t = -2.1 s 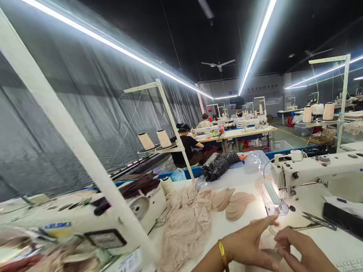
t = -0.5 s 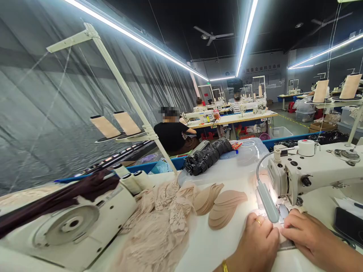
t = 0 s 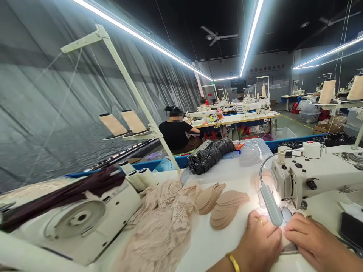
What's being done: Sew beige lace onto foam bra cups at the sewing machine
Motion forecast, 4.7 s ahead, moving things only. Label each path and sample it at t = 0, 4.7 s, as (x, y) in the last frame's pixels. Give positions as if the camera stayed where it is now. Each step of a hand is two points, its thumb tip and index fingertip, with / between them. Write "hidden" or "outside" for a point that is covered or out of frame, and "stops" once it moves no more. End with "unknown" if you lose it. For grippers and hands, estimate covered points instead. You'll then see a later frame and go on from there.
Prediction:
beige lace piece with foam cup: (282, 229) (277, 237)
left hand: (281, 240)/(275, 242) outside
right hand: (297, 239)/(287, 246) (285, 247)/(284, 256)

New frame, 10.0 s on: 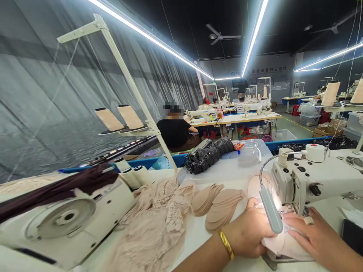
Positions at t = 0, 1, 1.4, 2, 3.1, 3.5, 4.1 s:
beige lace piece with foam cup: (278, 236) (273, 229) (273, 231) (275, 232) (267, 211) (261, 197) (243, 207)
left hand: (270, 243)/(268, 241) (270, 237)/(270, 235) (271, 240)/(270, 237) (271, 238)/(270, 236) (282, 250)/(274, 250) (277, 233)/(275, 229) (264, 238)/(266, 240)
right hand: (293, 229)/(283, 222) (297, 226)/(290, 220) (297, 225)/(289, 218) (299, 227)/(290, 219) (292, 241)/(289, 249) (293, 234)/(284, 230) (293, 232)/(285, 229)

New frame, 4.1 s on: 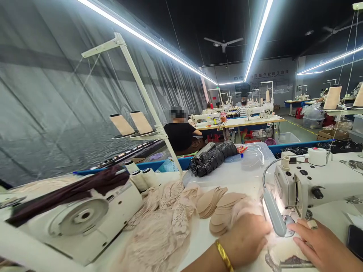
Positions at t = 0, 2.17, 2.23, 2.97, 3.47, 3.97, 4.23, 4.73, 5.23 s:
beige lace piece: hidden (167, 246) (171, 241) outside outside (268, 271) (268, 271) outside outside
sheer beige lace piece: hidden hidden hidden hidden outside outside (183, 236) stops
left hand: (268, 242)/(270, 244) (191, 223)/(186, 221) (189, 212)/(184, 216) unknown

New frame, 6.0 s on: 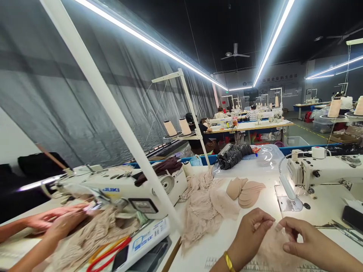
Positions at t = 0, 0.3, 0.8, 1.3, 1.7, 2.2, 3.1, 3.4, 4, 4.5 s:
beige lace piece: (275, 249) (268, 239) (269, 237) (284, 248) (284, 251) (259, 198) (263, 205) (263, 205) (266, 197) (267, 193)
beige foam bra cup: (252, 192) (252, 192) (253, 191) (266, 241) (270, 244) (269, 213) (288, 219) stops
left hand: (273, 221)/(274, 226) (268, 214)/(270, 215) (257, 182)/(254, 181) (252, 234)/(254, 234) (278, 257)/(276, 227) (268, 237)/(260, 229) (282, 219)/(282, 221) (288, 219)/(283, 221) (291, 214)/(287, 213) (290, 211)/(289, 210)
right hand: (284, 245)/(280, 237) (279, 221)/(284, 234) (279, 216)/(279, 222) (280, 214)/(276, 219) (281, 231)/(277, 220) (286, 221)/(278, 223) (300, 218)/(290, 220) (300, 218)/(291, 221) (304, 216)/(295, 218) (304, 214)/(294, 214)

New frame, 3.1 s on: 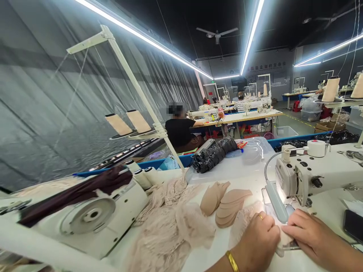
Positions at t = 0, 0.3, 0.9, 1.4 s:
beige lace piece: (250, 219) (248, 220) (253, 207) (254, 201)
left hand: (273, 235)/(273, 242) (280, 236)/(275, 241) (284, 228)/(279, 226) (283, 224)/(281, 221)
right hand: (295, 233)/(283, 237) (295, 233)/(284, 238) (300, 229)/(289, 233) (299, 227)/(288, 228)

